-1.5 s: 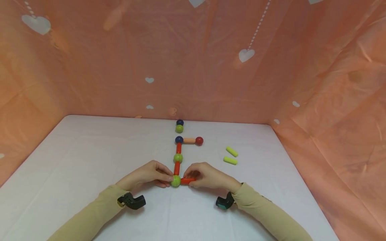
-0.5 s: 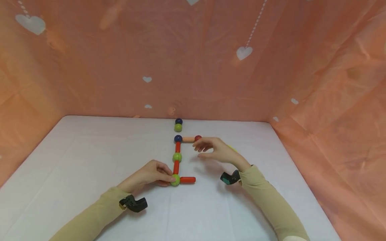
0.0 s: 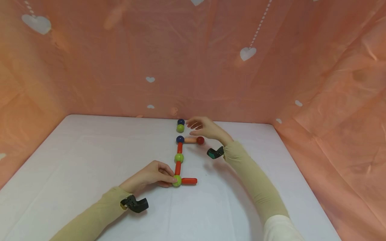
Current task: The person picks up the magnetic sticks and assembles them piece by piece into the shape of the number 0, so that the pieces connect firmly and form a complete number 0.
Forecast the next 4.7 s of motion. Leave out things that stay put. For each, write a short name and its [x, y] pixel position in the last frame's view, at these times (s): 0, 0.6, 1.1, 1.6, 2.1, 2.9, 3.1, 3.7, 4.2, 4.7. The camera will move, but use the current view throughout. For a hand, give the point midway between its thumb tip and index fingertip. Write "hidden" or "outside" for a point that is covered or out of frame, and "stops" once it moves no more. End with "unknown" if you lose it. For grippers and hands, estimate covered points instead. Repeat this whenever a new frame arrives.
green magnetic ball: [180, 128] [180, 127] [180, 131] [181, 131] [194, 132] [203, 176] [202, 179] stops
right hand: [186, 129] [177, 126] [175, 130] [177, 130] [190, 132] [199, 176] [198, 179] [197, 181] [204, 174] [223, 159]

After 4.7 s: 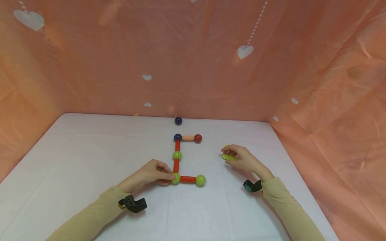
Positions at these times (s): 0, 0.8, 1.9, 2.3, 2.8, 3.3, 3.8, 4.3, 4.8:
yellow-green magnetic stick: [229, 157] [227, 156] [202, 165] stops
left hand: [172, 178] [172, 178] [172, 177] [172, 178] [172, 178] [172, 178] [168, 159] [170, 124] [174, 121]
right hand: [221, 157] [219, 155] [198, 161] [198, 163] stops

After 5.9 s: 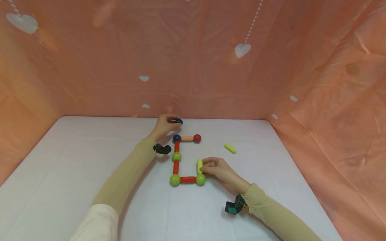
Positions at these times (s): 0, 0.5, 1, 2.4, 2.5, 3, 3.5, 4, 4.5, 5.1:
dark blue magnetic ball: [179, 122] [186, 134] [197, 150] [198, 156] stops
left hand: [178, 121] [185, 134] [196, 150] [196, 154] [196, 153] [181, 143] [173, 154] stops

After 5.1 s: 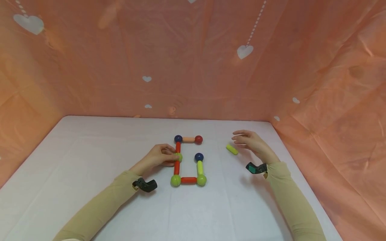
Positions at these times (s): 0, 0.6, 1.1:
right hand: [232, 137] [228, 146] [227, 148]

